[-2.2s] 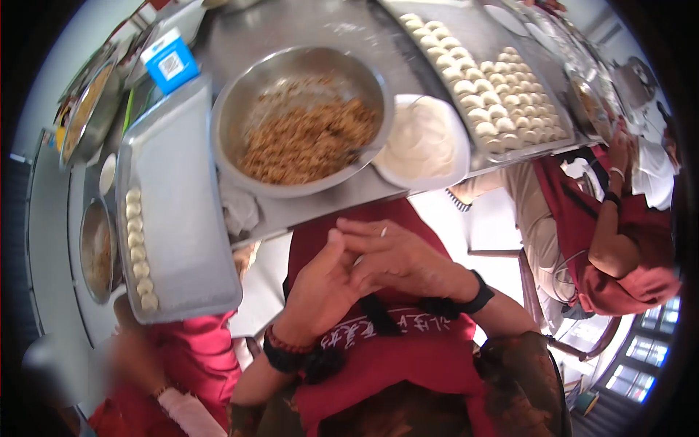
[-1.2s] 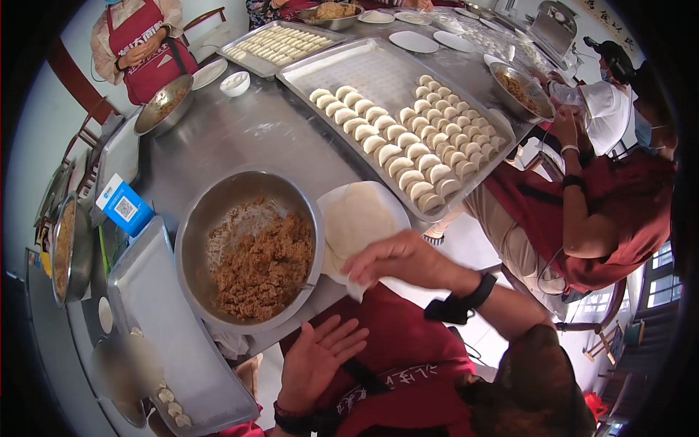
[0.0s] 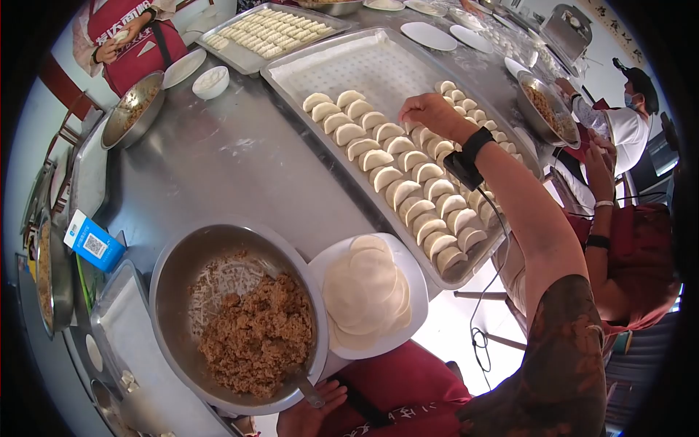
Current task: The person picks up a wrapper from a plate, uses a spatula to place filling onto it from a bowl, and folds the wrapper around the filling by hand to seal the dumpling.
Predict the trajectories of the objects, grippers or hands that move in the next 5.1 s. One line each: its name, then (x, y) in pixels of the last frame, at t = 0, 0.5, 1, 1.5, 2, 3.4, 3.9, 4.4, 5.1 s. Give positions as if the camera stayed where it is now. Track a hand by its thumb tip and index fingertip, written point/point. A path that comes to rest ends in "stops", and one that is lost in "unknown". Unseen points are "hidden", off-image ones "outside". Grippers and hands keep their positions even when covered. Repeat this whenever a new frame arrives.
round dough wrapper (dumpling skin): hidden hidden hidden (364, 306) (349, 389) (327, 430) (322, 434) outside (288, 429)
flat metal spatula: (305, 387) (305, 387) (305, 387) (305, 387) (305, 387) (305, 387) (305, 387) (301, 386) (262, 379)
left hand: (304, 400)/(323, 386) (305, 389)/(327, 381) (313, 404)/(338, 394) (318, 399)/(348, 389) (327, 383)/(356, 370) (313, 436)/(321, 416) (313, 434)/(320, 415) outside/(292, 420) (265, 425)/(277, 412)
right hand: (407, 119)/(402, 119) (418, 113)/(413, 112) (378, 322)/(369, 314) (365, 311)/(360, 307) (368, 395)/(361, 393) (337, 428)/(332, 421) (327, 429)/(323, 421) (316, 390)/(304, 372) (276, 383)/(270, 372)

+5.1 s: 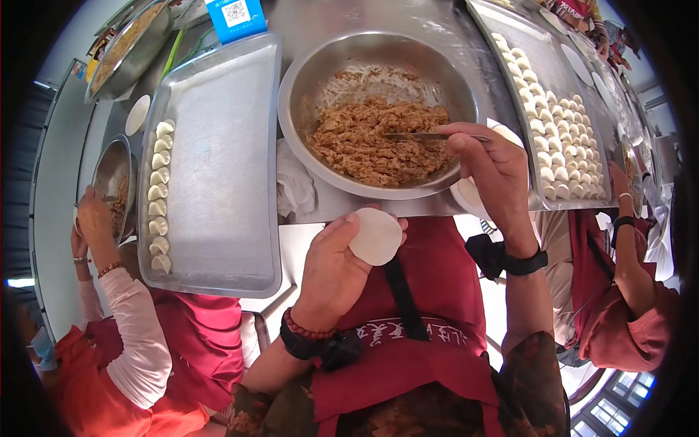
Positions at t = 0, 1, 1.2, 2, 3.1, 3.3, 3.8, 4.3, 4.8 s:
round dough wrapper (dumpling skin): (375, 236) (372, 221) (372, 221) (360, 217) (349, 219) (347, 215) (347, 212) (345, 221) (342, 223)
flat metal spatula: (433, 137) (435, 170) (439, 169) (413, 191) (420, 178) (411, 175) (403, 199) (391, 256) (389, 262)
left hand: (354, 218)/(378, 209) (341, 197)/(373, 183) (339, 196)/(371, 182) (322, 189)/(361, 177) (313, 193)/(350, 184) (311, 190)/(347, 177) (307, 188)/(345, 173) (303, 199)/(343, 191) (302, 203)/(343, 196)
right hand: (455, 139)/(444, 135) (467, 160)/(449, 164) (474, 157)/(453, 162) (476, 197)/(454, 190) (469, 190)/(446, 178) (453, 181)/(431, 172) (461, 216)/(437, 201) (410, 299)/(412, 273) (407, 305)/(408, 282)

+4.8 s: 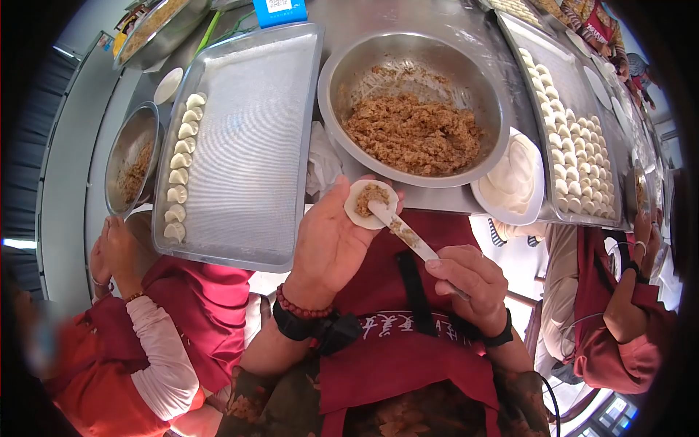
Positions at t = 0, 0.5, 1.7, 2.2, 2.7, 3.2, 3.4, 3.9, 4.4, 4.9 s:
round dough wrapper (dumpling skin): (370, 203) (374, 202) (430, 231) (435, 235) (426, 234) (433, 226) (434, 227) (437, 229) (436, 234) (443, 238)
flat metal spatula: (415, 241) (418, 255) (471, 175) stops
left hand: (334, 180)/(374, 178) (343, 177)/(376, 177) (396, 196)/(435, 203) (449, 246)/(448, 213) (437, 236)/(442, 211) (426, 236)/(434, 200) (435, 237)/(442, 203) (443, 236)/(449, 206) (448, 240)/(443, 197) (443, 243)/(449, 213)
right hand: (428, 287)/(432, 262) (432, 298)/(435, 273) (445, 255)/(451, 239) (445, 243)/(452, 232) (440, 232)/(445, 219) (452, 233)/(437, 209) (456, 229)/(444, 214) (457, 230)/(456, 222) (455, 235)/(450, 219) (454, 241)/(453, 237)

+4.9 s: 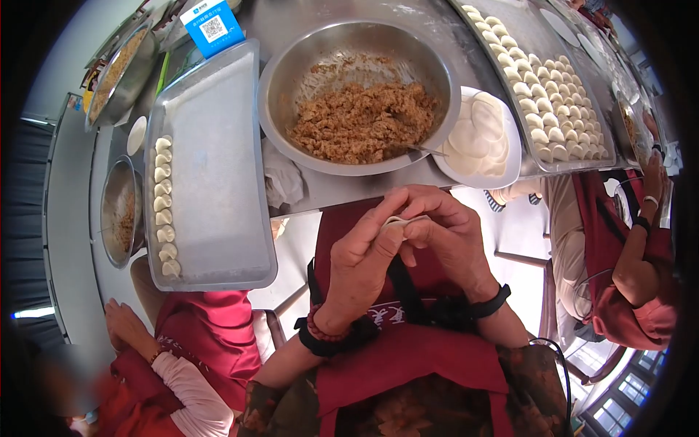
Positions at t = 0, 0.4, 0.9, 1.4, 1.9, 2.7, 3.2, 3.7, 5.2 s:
round dough wrapper (dumpling skin): (400, 224) (396, 238) (387, 242) (385, 250) (384, 239) (387, 244) (386, 235) (388, 239) hidden
left hand: (399, 230)/(403, 196) (397, 229)/(410, 201) (348, 209)/(402, 207) (355, 212)/(406, 223) (354, 207)/(402, 210) (375, 220)/(405, 215) (359, 210)/(396, 216) (368, 215)/(400, 211) (364, 200)/(418, 210)
right hand: (411, 225)/(409, 220) (404, 233)/(396, 218) (401, 237)/(399, 229) (397, 247)/(392, 238) (396, 239)/(395, 230) (391, 241)/(392, 229) (393, 234)/(392, 226) (392, 242)/(389, 229) (390, 258)/(386, 245)

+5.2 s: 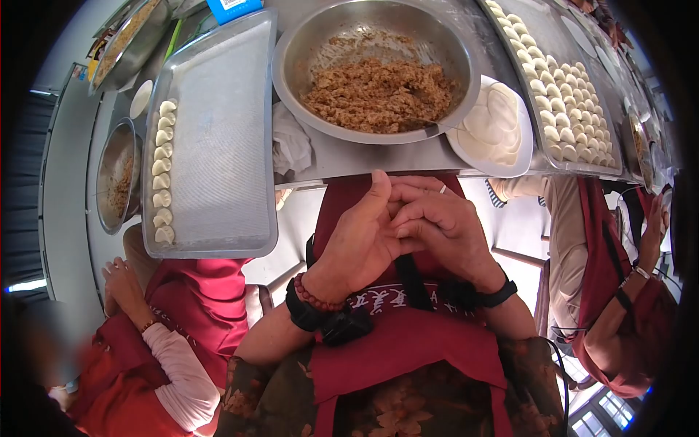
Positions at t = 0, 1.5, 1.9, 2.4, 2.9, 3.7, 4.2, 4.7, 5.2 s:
left hand: (379, 169)/(433, 185) (366, 176)/(420, 185) (367, 177)/(424, 181) (383, 180)/(430, 182) (391, 181)/(431, 176) (383, 181)/(425, 180) (385, 181)/(429, 187) (388, 180)/(434, 194) (395, 189)/(437, 206)
right hand: (400, 233)/(397, 218) (418, 222)/(412, 200) (420, 218)/(414, 200) (427, 216)/(421, 201) (424, 219)/(423, 194) (431, 210)/(435, 187) (421, 223)/(419, 209) (419, 236)/(417, 225) (416, 250)/(410, 244)

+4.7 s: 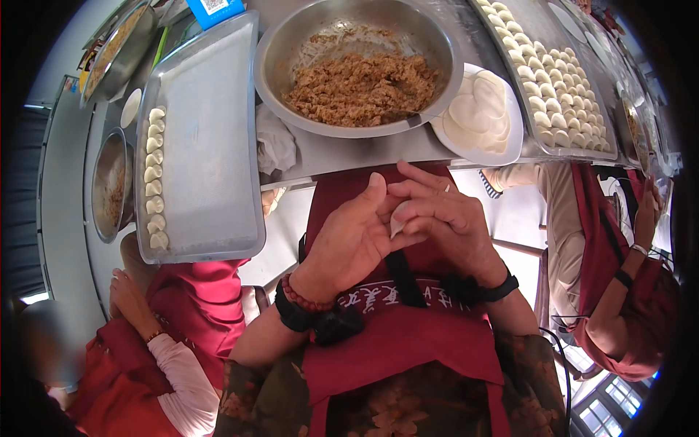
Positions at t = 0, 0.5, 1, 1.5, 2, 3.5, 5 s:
round dough wrapper (dumpling skin): (399, 220) (399, 221) (400, 222) (460, 170) (535, 49) (532, 38) hidden
left hand: (370, 174)/(419, 186) (379, 183)/(423, 197) (368, 177)/(418, 196) (368, 159)/(405, 178) (401, 149)/(411, 152) (379, 136)/(402, 156) (362, 161)/(375, 166)
right hand: (406, 229)/(403, 218) (404, 244)/(396, 238) (413, 225)/(405, 218) (470, 170)/(465, 161) (540, 33)/(526, 30) (528, 34)/(524, 33) (482, 128)/(475, 115)

